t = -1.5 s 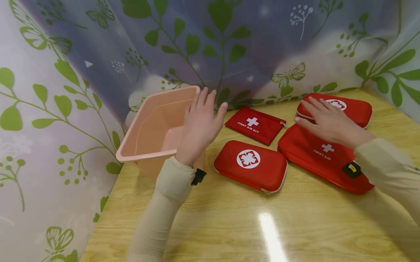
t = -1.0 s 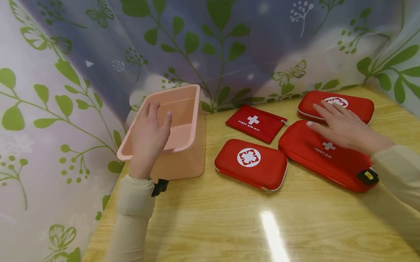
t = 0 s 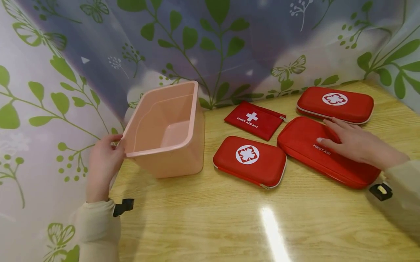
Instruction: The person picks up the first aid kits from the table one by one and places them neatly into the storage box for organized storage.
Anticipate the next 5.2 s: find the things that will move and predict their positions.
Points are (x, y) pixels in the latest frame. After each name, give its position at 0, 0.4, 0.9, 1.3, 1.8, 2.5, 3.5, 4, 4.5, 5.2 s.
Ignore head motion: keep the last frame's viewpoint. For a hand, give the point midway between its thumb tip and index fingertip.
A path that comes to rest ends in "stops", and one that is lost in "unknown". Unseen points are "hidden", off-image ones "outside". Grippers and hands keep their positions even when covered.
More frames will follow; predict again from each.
right hand: (315, 131) (316, 138) (321, 139) (325, 138) (326, 141) (325, 137) (323, 137) (325, 138) (329, 143) (329, 137)

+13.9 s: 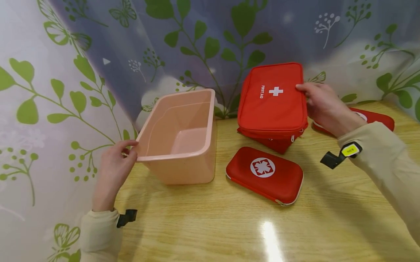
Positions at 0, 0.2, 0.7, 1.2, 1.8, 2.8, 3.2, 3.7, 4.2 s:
large red soft first aid bag: (274, 98) (271, 98) (264, 97) (255, 97) (244, 97) (227, 99) (220, 100) (212, 102) (204, 103)
right hand: (288, 87) (286, 86) (279, 86) (271, 85) (261, 87) (246, 89) (239, 90) (230, 91) (221, 92)

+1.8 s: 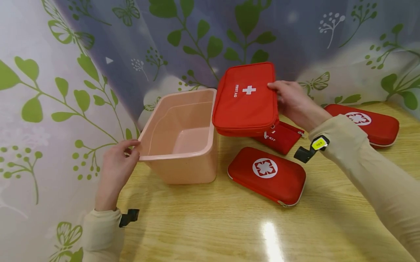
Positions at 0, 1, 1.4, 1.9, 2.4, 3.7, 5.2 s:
large red soft first aid bag: (247, 97) (230, 99) (222, 100) (214, 101) (206, 102) (188, 118) (193, 139)
right hand: (264, 86) (249, 89) (242, 89) (233, 90) (224, 91) (199, 103) (199, 112)

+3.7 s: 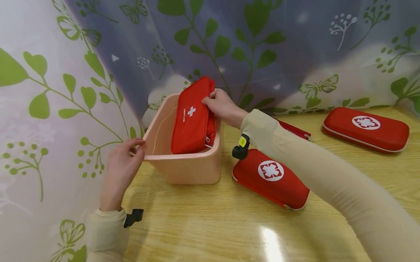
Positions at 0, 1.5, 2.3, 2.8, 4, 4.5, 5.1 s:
large red soft first aid bag: (194, 118) (198, 139) stops
right hand: (206, 103) (205, 112) (222, 112) unknown

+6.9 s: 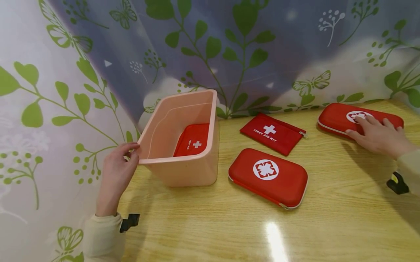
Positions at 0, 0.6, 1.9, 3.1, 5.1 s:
red hard first aid case with round white emblem: (360, 122) (360, 124) (354, 127) (354, 128) hidden
right hand: (344, 124) (346, 128) (344, 115) (354, 127) unknown

